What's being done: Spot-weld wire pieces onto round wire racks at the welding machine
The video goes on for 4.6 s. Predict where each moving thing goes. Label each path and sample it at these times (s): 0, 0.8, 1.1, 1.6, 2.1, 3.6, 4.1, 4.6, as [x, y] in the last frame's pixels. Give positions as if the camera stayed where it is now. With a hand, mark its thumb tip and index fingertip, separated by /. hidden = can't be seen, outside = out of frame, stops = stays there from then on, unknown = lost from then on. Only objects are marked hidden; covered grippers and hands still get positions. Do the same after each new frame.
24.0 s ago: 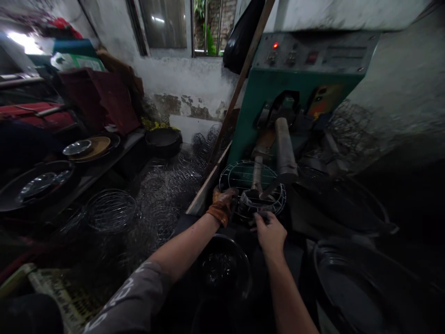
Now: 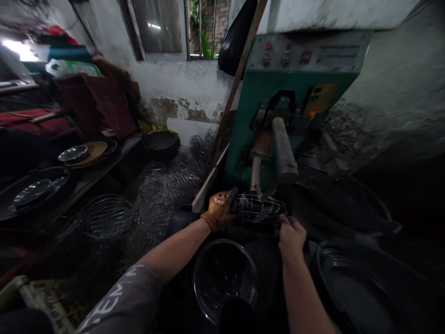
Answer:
left hand: [236, 212]/[236, 190] [248, 214]/[245, 191] [253, 214]/[250, 192] [236, 216]/[230, 192] [243, 214]/[241, 190] [250, 211]/[246, 189] [251, 213]/[244, 190] [244, 214]/[238, 187]

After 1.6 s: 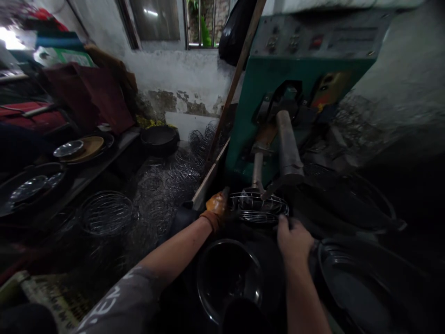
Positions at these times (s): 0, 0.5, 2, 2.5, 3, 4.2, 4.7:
left hand: [236, 214]/[230, 189] [243, 213]/[241, 187] [250, 209]/[246, 187] [251, 212]/[244, 187] [244, 213]/[238, 184] [242, 211]/[244, 190] [246, 212]/[244, 188]
right hand: [276, 215]/[273, 217] [265, 207]/[263, 209] [280, 205]/[277, 214] unknown

